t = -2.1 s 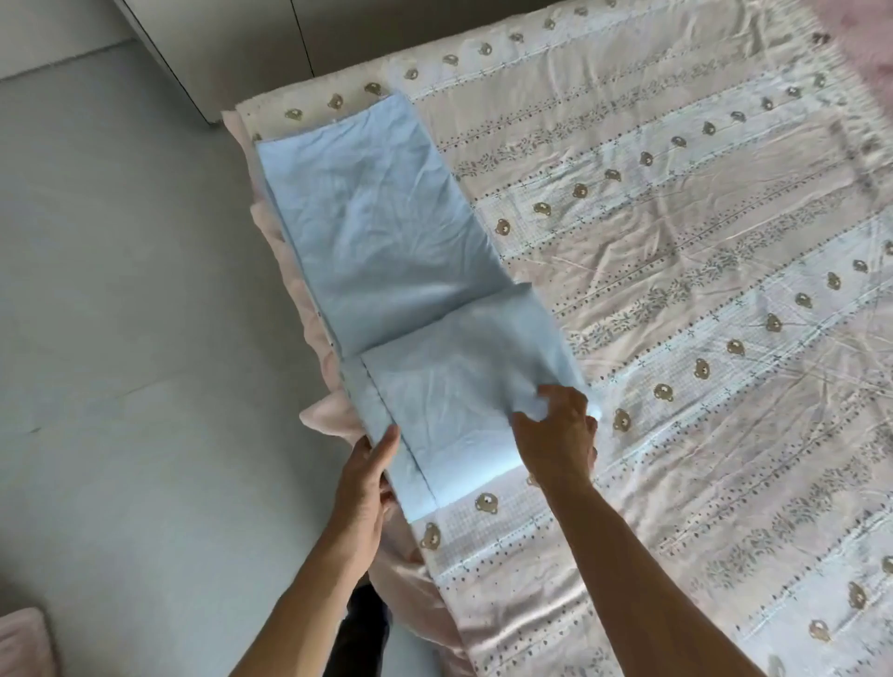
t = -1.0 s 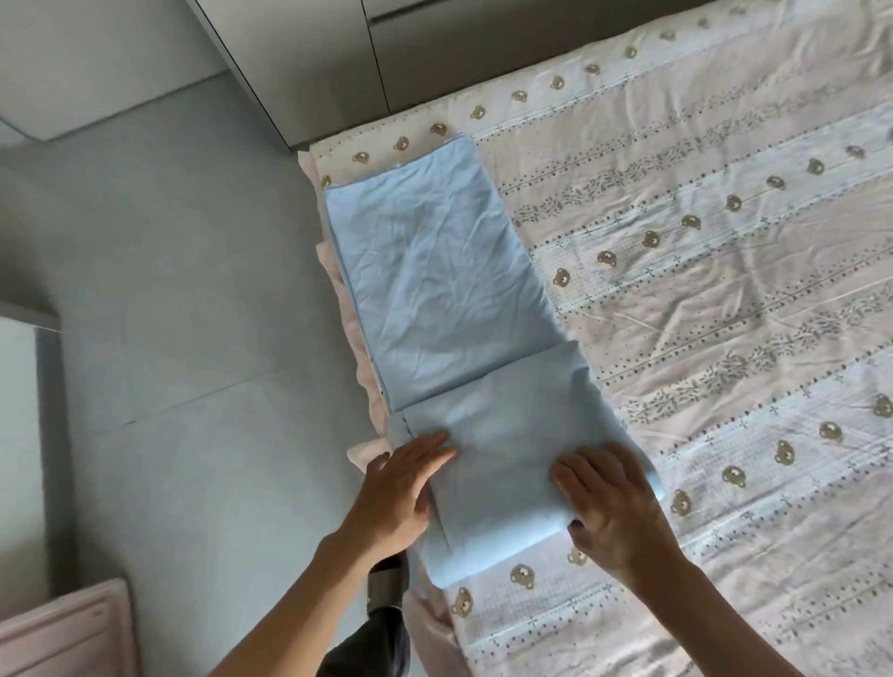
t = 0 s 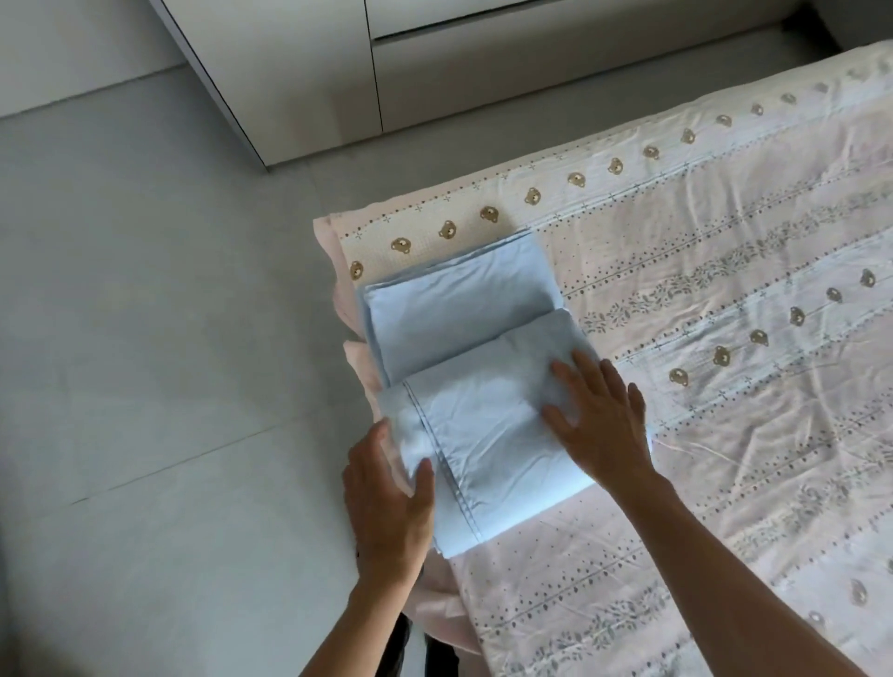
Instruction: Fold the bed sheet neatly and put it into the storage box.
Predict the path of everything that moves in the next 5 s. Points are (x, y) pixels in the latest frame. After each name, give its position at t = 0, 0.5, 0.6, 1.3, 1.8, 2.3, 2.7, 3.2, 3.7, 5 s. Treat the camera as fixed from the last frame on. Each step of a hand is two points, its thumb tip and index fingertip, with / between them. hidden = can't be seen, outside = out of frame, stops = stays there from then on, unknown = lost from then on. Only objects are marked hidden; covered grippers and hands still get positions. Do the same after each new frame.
light blue bed sheet: (495, 391) (507, 392) (510, 394) (516, 395) (510, 395) (513, 402) (498, 312) (449, 254) (449, 260) outside
left hand: (427, 459)/(392, 427) (448, 406)/(428, 388) (448, 410)/(428, 393) (487, 468)/(463, 433) (465, 500)/(463, 500) (455, 511)/(442, 504) (328, 308)/(371, 339) (367, 285)/(339, 299) (353, 261)/(381, 277) outside
right hand: (543, 408)/(555, 365) (560, 374)/(567, 362) (563, 376)/(567, 361) (605, 407)/(602, 376) (590, 406)/(603, 397) (613, 434)/(610, 444) (612, 234)/(597, 269) (507, 248)/(543, 241) (518, 278)/(520, 278) outside

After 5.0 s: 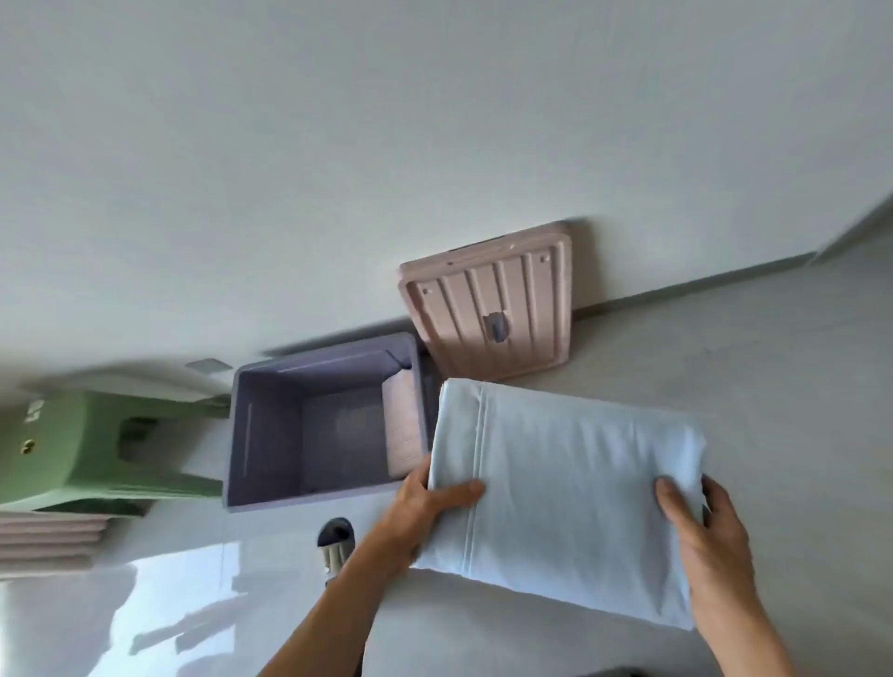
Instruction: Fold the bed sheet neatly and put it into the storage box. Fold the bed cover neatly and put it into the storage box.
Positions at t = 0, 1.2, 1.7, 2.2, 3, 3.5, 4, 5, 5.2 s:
light blue bed sheet: (561, 500) (327, 434) (334, 437) (340, 440) (368, 426) (328, 403) (328, 403) hidden hidden
right hand: (658, 481)/(675, 470) (328, 395)/(321, 390) (358, 429)/(369, 410) (349, 445)/(358, 436) (369, 431)/(388, 416) (344, 415)/(370, 400) (232, 354)/(283, 321) unknown

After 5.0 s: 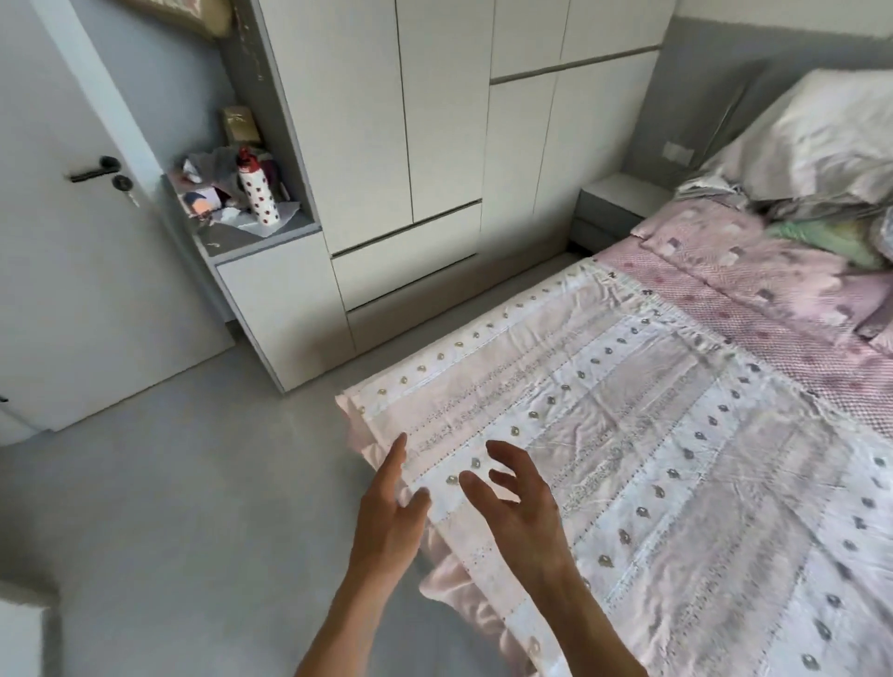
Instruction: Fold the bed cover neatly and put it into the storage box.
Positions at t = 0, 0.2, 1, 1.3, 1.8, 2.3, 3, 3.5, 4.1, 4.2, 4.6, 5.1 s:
pink and white striped bed cover: (677, 489) (677, 489) (677, 489) (677, 489) (677, 489) (677, 489) (631, 310) (622, 296) (588, 325) (575, 336) (569, 353) (536, 386)
left hand: (425, 491)/(410, 433) (416, 402)/(409, 354) (407, 239)/(419, 210) (432, 202)/(450, 183) (454, 172)/(471, 157) (534, 189)/(555, 180) (610, 270)/(624, 272) (598, 270)/(598, 268) (531, 284)/(534, 288) (509, 290)/(514, 293) (497, 307)/(501, 312) (449, 329)/(453, 337)
right hand: (467, 472)/(485, 439) (451, 380)/(473, 359) (427, 237)/(449, 237) (445, 201)/(466, 203) (458, 165)/(478, 169) (539, 187)/(556, 198) (604, 261)/(611, 271) (623, 271)/(623, 288) (581, 316)/(572, 309) (569, 324)/(562, 320) (545, 342)/(538, 340) (494, 374)/(490, 371)

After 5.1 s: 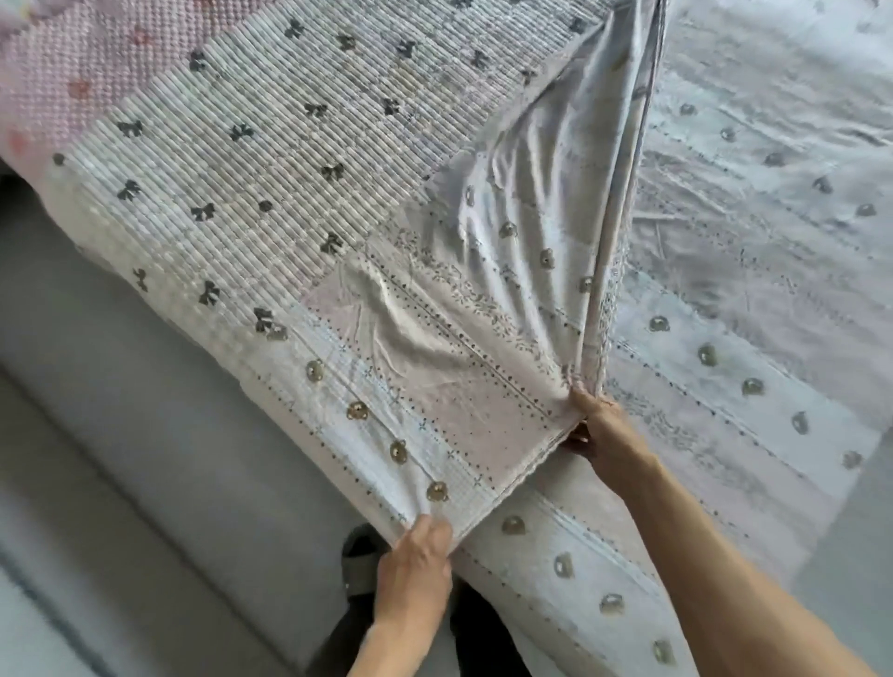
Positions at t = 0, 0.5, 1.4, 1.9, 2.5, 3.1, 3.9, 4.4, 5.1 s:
pink and white striped bed cover: (642, 279) (669, 366) (705, 444) (591, 179) stops
left hand: (438, 542)/(450, 522) outside/(550, 667) outside outside/(803, 653) outside outside outside outside outside
right hand: (570, 387)/(556, 401) (682, 504)/(662, 515) (789, 580)/(770, 590) outside outside outside outside outside outside

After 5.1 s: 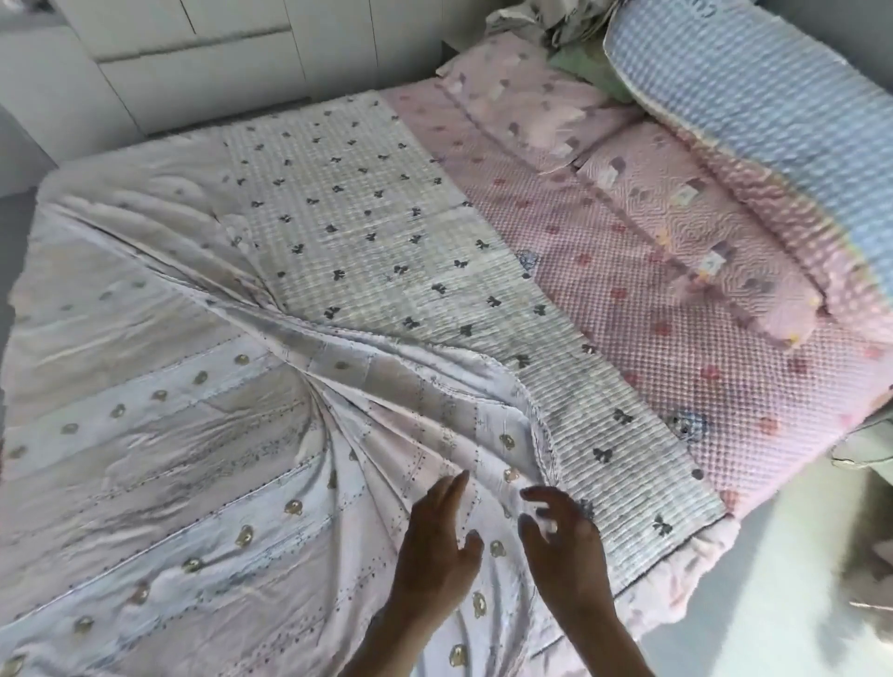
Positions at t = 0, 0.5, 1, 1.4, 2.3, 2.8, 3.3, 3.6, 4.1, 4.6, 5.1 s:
pink and white striped bed cover: (237, 419) (312, 478) (272, 468) (231, 476) (210, 507) (215, 534) (206, 527) (213, 528) (214, 536) (235, 398) (235, 398)
left hand: (473, 521)/(459, 460) (490, 510)/(481, 467) (461, 506)/(461, 486) (279, 548)/(312, 542) outside outside outside outside outside outside outside
right hand: (521, 525)/(515, 496) (522, 450)/(522, 428) (514, 438)/(519, 444) outside/(359, 667) outside outside/(406, 666) outside outside outside outside outside

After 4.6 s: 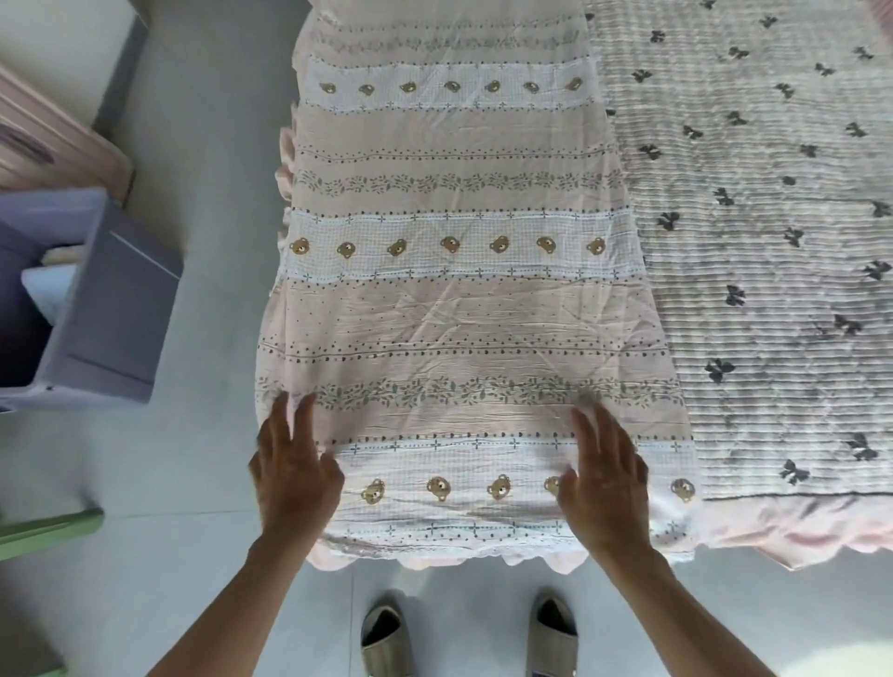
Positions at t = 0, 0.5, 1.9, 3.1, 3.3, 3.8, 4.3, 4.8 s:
pink and white striped bed cover: (463, 251) (463, 251) (463, 251) (459, 52) (457, 54) (444, 13) outside outside
left hand: (330, 455)/(309, 401) (343, 436)/(327, 372) outside outside outside outside outside outside
right hand: (570, 469)/(580, 404) (538, 508)/(528, 439) outside outside outside outside outside outside

